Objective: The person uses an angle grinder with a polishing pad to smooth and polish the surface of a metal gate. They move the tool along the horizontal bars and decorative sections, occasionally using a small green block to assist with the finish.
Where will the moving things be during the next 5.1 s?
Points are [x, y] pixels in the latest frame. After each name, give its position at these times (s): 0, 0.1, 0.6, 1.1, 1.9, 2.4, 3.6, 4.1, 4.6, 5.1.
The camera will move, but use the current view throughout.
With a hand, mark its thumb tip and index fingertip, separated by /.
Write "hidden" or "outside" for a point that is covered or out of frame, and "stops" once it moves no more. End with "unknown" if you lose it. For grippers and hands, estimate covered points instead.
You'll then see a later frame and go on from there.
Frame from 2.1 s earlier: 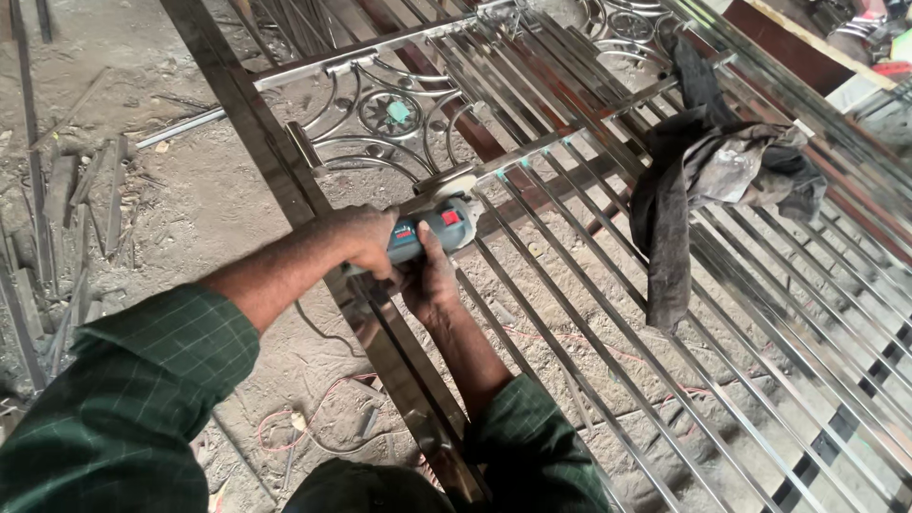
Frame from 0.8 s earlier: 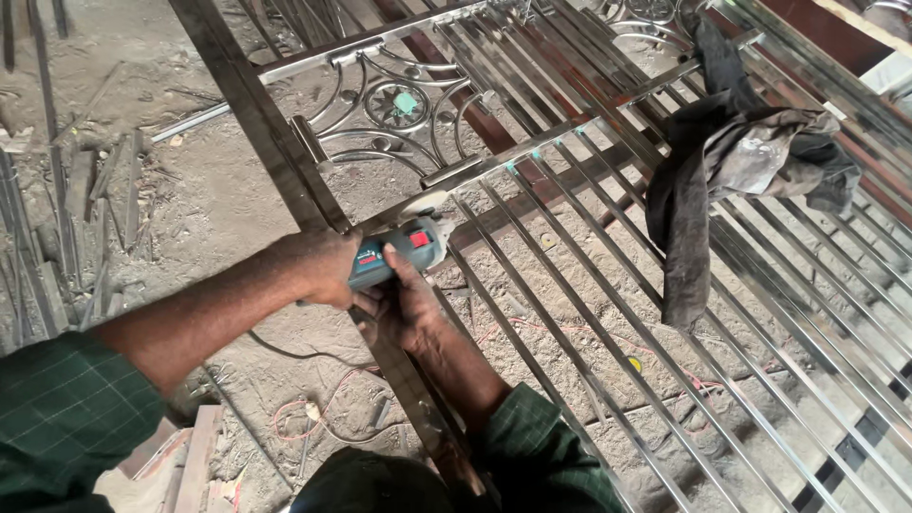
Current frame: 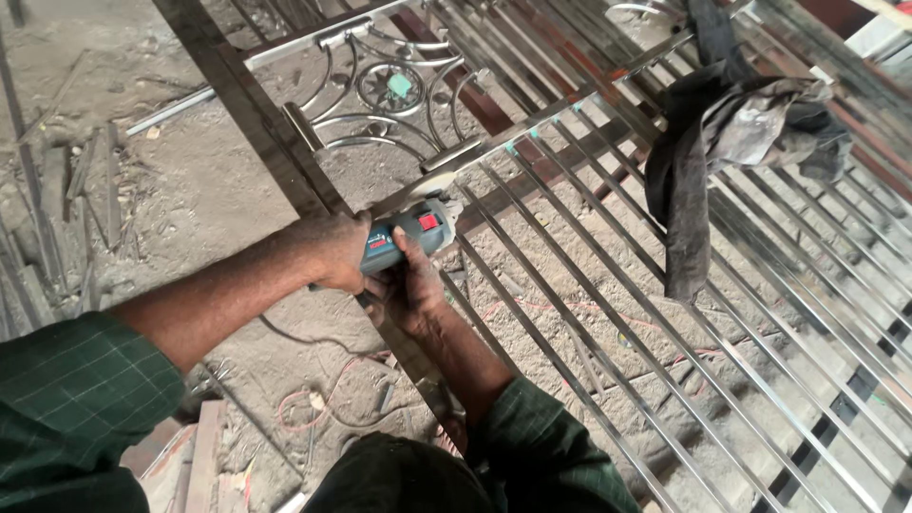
blue-gray angle grinder with polishing pad: [403, 238] [403, 237] [411, 243] [370, 246] [379, 246] [368, 248] [614, 250] stops
small green polishing compound block: [399, 86] [399, 86] [399, 86] [399, 86] [399, 86] [399, 86] [440, 91] [493, 156] hidden hidden
left hand: [365, 295]/[355, 214] [373, 297]/[357, 221] [380, 302]/[363, 225] [318, 301]/[316, 247] [324, 297]/[319, 248] [317, 299]/[317, 254] [433, 109]/[436, 93] [478, 161]/[490, 165] [470, 156]/[467, 160] [483, 164]/[483, 168]
right hand: [401, 231]/[371, 241] [401, 233]/[376, 239] [406, 232]/[379, 240] [363, 241]/[347, 247] [374, 237]/[349, 244] [367, 237]/[347, 246] [628, 248]/[605, 233] [630, 240]/[607, 227] stops

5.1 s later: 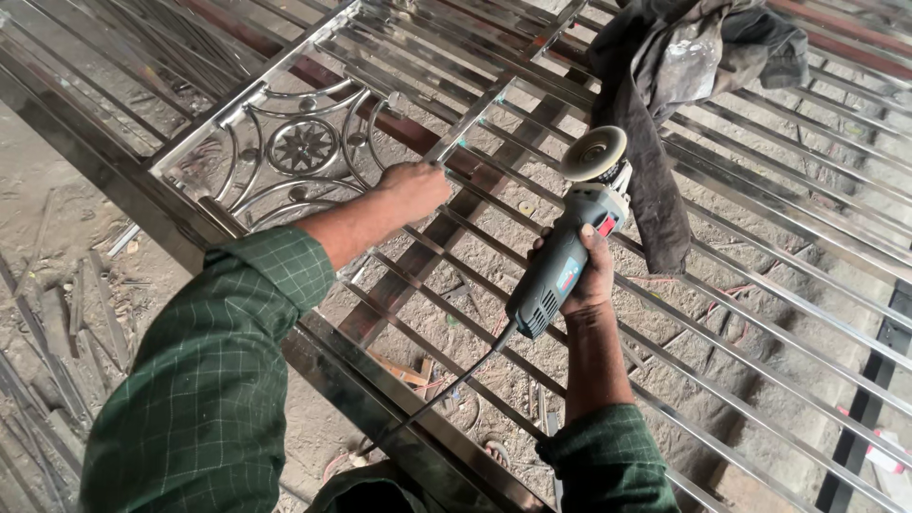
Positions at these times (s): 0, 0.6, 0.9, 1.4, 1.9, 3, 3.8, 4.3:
small green polishing compound block: hidden hidden hidden hidden [403, 220] [370, 243] hidden hidden
left hand: [422, 194]/[425, 197] [396, 210]/[404, 194] [388, 227]/[386, 221] [392, 211]/[392, 213] [394, 229]/[396, 224] [362, 243]/[378, 235] [364, 230]/[361, 235] [373, 230]/[373, 229]

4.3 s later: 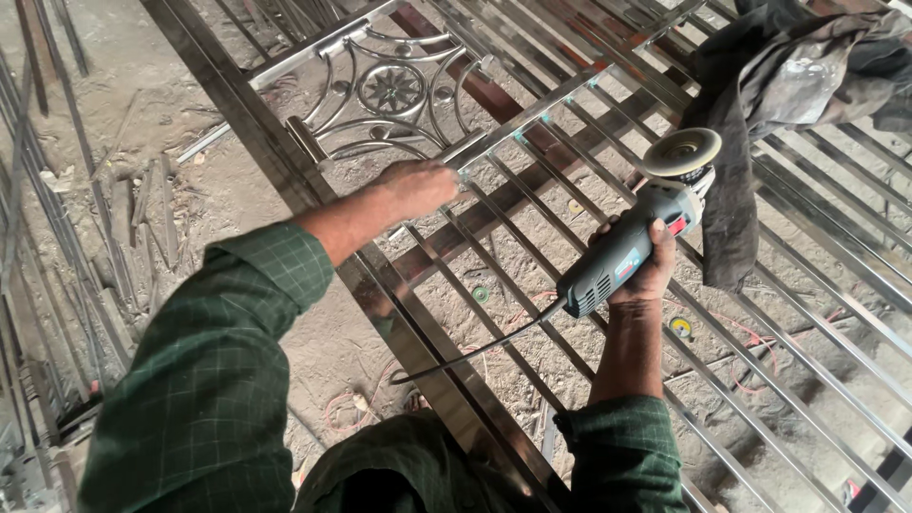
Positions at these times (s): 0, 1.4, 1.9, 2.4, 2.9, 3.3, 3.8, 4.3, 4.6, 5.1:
blue-gray angle grinder with polishing pad: [637, 237] [639, 234] [638, 234] [633, 232] [633, 233] [640, 229] [611, 172] [601, 176] [597, 175] [602, 170]
small green polishing compound block: hidden hidden [408, 182] [420, 196] [432, 208] [441, 218] [645, 269] [649, 238] [648, 236] [651, 225]
left hand: [436, 191]/[436, 191] [413, 210]/[418, 210] [408, 188]/[418, 179] [402, 204]/[400, 204] [394, 223]/[391, 225] [442, 230]/[443, 221] [677, 238]/[676, 235] [664, 197]/[664, 202] [666, 191]/[668, 196] [667, 188]/[669, 193]
right hand: [658, 222]/[629, 212] [660, 222]/[631, 207] [661, 220]/[632, 208] [656, 217]/[624, 206] [653, 218]/[622, 211] [653, 216]/[628, 204] [604, 197]/[626, 161] [593, 200]/[607, 169] stops

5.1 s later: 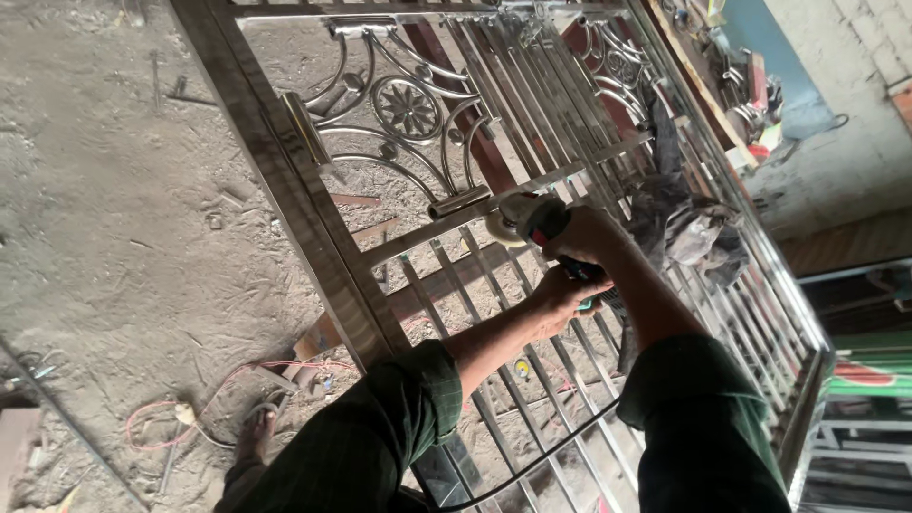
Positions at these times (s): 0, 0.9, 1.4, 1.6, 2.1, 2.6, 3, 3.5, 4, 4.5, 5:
blue-gray angle grinder with polishing pad: [561, 239] [567, 248] [596, 336] [597, 339] [595, 321] [592, 316] [593, 315] stops
small green polishing compound block: [586, 304] [586, 317] [477, 228] [482, 195] [495, 180] hidden hidden hidden [461, 190] hidden hidden
left hand: [612, 281]/[607, 284] [620, 296]/[614, 296] [479, 231]/[476, 220] [483, 206]/[488, 193] [471, 187]/[467, 181] [490, 165]/[492, 149] [478, 179]/[473, 180] [462, 185]/[456, 183] [454, 183]/[455, 185] [423, 188]/[419, 192] [426, 194]/[414, 190]
right hand: [546, 262]/[562, 234] [557, 271]/[567, 247] [600, 329]/[586, 318] [609, 333]/[589, 317] [604, 317]/[582, 299] [604, 309]/[580, 294] [602, 309]/[577, 293] [607, 309]/[582, 291] [605, 308]/[580, 293] [612, 308]/[591, 288] [611, 307]/[593, 286]

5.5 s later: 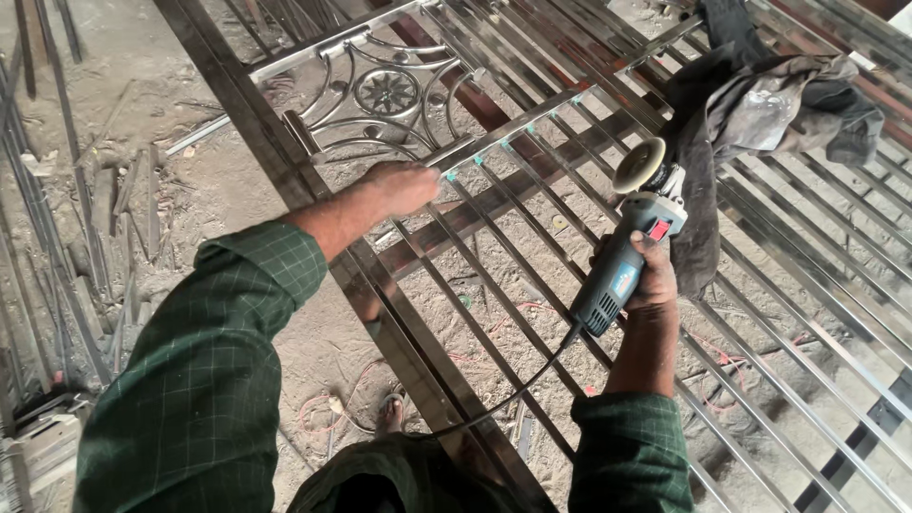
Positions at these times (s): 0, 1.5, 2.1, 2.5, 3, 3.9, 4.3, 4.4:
blue-gray angle grinder with polishing pad: [628, 247] [616, 242] [639, 234] [678, 285] [671, 372] [630, 352] [588, 329] [589, 333]
small green polishing compound block: hidden [257, 242] [284, 382] [279, 325] [294, 288] [269, 112] [312, 92] [321, 89]
left hand: [416, 193]/[417, 193] [246, 245]/[241, 233] [272, 368]/[280, 366] [296, 323]/[292, 312] [318, 290]/[312, 281] [298, 120]/[290, 111] [332, 112]/[333, 95] [342, 109]/[340, 92]
right hand: [634, 235]/[626, 217] [620, 231]/[607, 218] [643, 220]/[628, 204] [699, 276]/[693, 248] [697, 369]/[669, 351] [633, 335]/[620, 316] [607, 338]/[598, 318] [606, 341]/[599, 322]

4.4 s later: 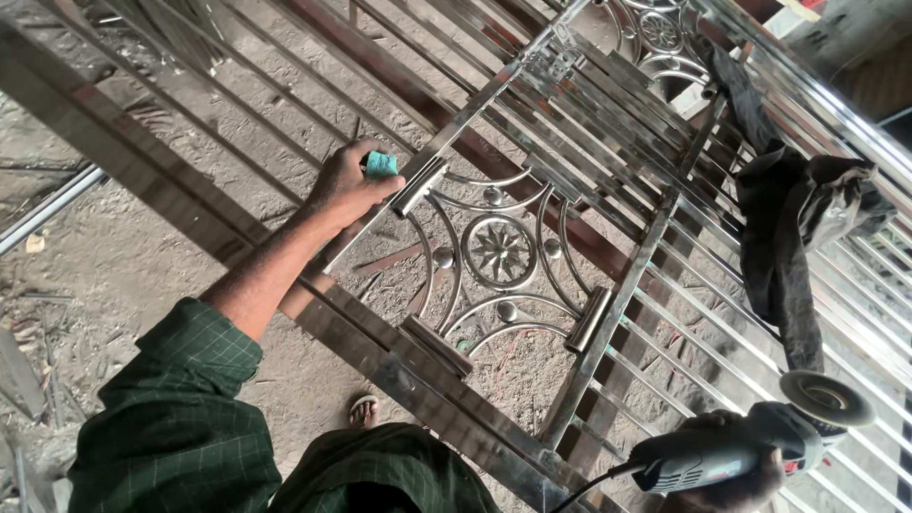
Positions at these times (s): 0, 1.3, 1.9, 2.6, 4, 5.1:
blue-gray angle grinder with polishing pad: [738, 445] [735, 451] [726, 435] [653, 395] [507, 263] [509, 255]
small green polishing compound block: [380, 165] [572, 250] [513, 242] [505, 223] [505, 223] hidden
left hand: [400, 185]/[387, 157] [579, 264]/[582, 242] [524, 261]/[526, 231] [619, 484]/[620, 431] [546, 322]/[548, 315] [563, 291]/[562, 284]
right hand: [772, 461]/[739, 428] [769, 456]/[738, 418] [759, 441]/[725, 414] [666, 400]/[634, 367] [491, 275]/[521, 254] [494, 269]/[507, 250]

